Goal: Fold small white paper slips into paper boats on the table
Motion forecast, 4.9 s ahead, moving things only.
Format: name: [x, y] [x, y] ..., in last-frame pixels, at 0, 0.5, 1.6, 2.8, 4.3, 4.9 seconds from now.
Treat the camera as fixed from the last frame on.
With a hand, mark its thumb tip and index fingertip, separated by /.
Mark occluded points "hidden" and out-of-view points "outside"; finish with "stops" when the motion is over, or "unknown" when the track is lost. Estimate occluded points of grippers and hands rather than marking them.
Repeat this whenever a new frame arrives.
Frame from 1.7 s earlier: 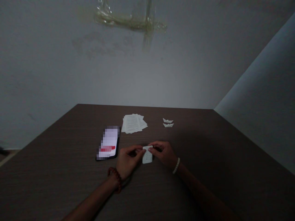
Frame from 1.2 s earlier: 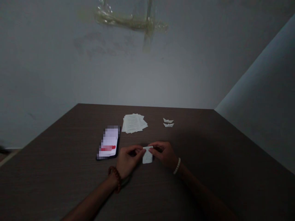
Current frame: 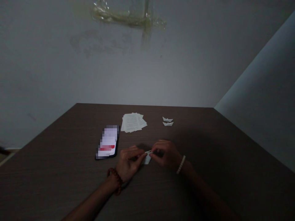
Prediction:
left hand: [147, 153]/[146, 160] [145, 150]/[144, 156] [145, 151]/[144, 152] [146, 154]/[146, 156] [146, 153]/[146, 156] [144, 153]/[144, 159]
right hand: [151, 156]/[152, 155] [149, 151]/[149, 150] [150, 150]/[150, 152] [147, 153]/[147, 154] [147, 153]/[146, 154] [150, 153]/[150, 154]

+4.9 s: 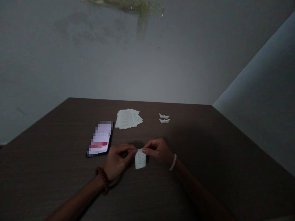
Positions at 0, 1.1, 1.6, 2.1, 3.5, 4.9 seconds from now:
small white paper slip: [141, 159] [141, 158] [139, 158] [140, 158] [140, 156] [146, 153]
left hand: [137, 151]/[136, 157] [137, 150]/[137, 154] [136, 150]/[137, 152] [135, 150]/[137, 152] [138, 154]/[138, 152] [138, 160]/[142, 157]
right hand: [143, 151]/[143, 152] [142, 150]/[141, 151] [143, 149]/[142, 151] [143, 149]/[143, 151] [144, 157]/[143, 150] [147, 149]/[145, 149]

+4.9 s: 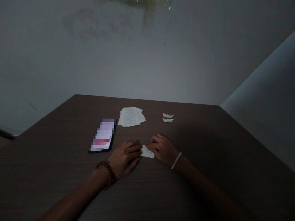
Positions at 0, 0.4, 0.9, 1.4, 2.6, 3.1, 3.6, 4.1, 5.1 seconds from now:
left hand: [139, 159]/[143, 156] [139, 158]/[142, 155] [139, 158]/[143, 155] [140, 155]/[143, 155] [140, 155]/[143, 153] [140, 154]/[145, 148] [139, 158]/[142, 160] [139, 157]/[142, 158] [139, 157]/[145, 153]
right hand: [148, 148]/[146, 148] [149, 148]/[143, 146] [153, 151]/[148, 149] [154, 149]/[146, 147] [151, 151]/[155, 151] [152, 150]/[145, 147] [152, 150]/[145, 147] [156, 157]/[146, 157] [158, 159]/[154, 160]

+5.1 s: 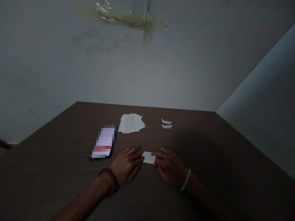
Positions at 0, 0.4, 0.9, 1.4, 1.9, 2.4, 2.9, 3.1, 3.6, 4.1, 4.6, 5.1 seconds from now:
small white paper slip: [148, 158] [148, 157] [149, 159] [149, 161] [150, 160] [146, 156] [145, 157] [145, 161] stops
left hand: [140, 164]/[146, 160] [140, 165]/[146, 160] [141, 164]/[145, 157] [141, 160]/[142, 162] [136, 163]/[146, 156] [141, 164]/[141, 166] [144, 169]/[143, 167] [139, 158]/[137, 156] [141, 161]/[145, 160] [139, 161]/[140, 162] stops
right hand: [159, 166]/[155, 167] [157, 164]/[152, 163] [158, 165]/[154, 156] [152, 157]/[151, 157] [150, 154]/[149, 153] [151, 150]/[152, 145] [149, 160]/[148, 154] [149, 157]/[149, 157] [149, 159]/[145, 160] [151, 161]/[150, 159] stops

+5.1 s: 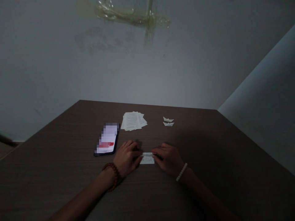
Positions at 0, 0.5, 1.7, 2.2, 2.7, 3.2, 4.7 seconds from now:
small white paper slip: [147, 158] [149, 148] [148, 153] stops
left hand: [141, 156]/[142, 157] [146, 163]/[149, 157] [139, 163]/[145, 162] [140, 163]/[145, 162] [139, 163]/[145, 163] [142, 160]/[145, 160] [141, 159]/[144, 159]
right hand: [154, 156]/[152, 154] [154, 153]/[151, 142] [153, 158]/[149, 153] [152, 158]/[149, 151] [152, 158]/[149, 151] [152, 158]/[151, 153] [153, 158]/[152, 154]

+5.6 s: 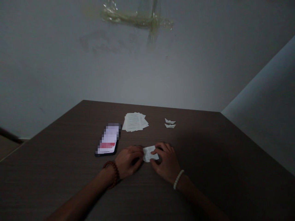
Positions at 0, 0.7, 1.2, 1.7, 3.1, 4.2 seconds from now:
left hand: [142, 160]/[145, 160] [145, 154]/[146, 156] [146, 153]/[148, 154] [146, 152]/[147, 152] [144, 152]/[145, 153] [144, 152]/[144, 152]
right hand: [153, 160]/[152, 155] [152, 160]/[152, 155] [153, 160]/[152, 155] [153, 160]/[152, 155] [152, 157]/[153, 155] [150, 158]/[147, 153]

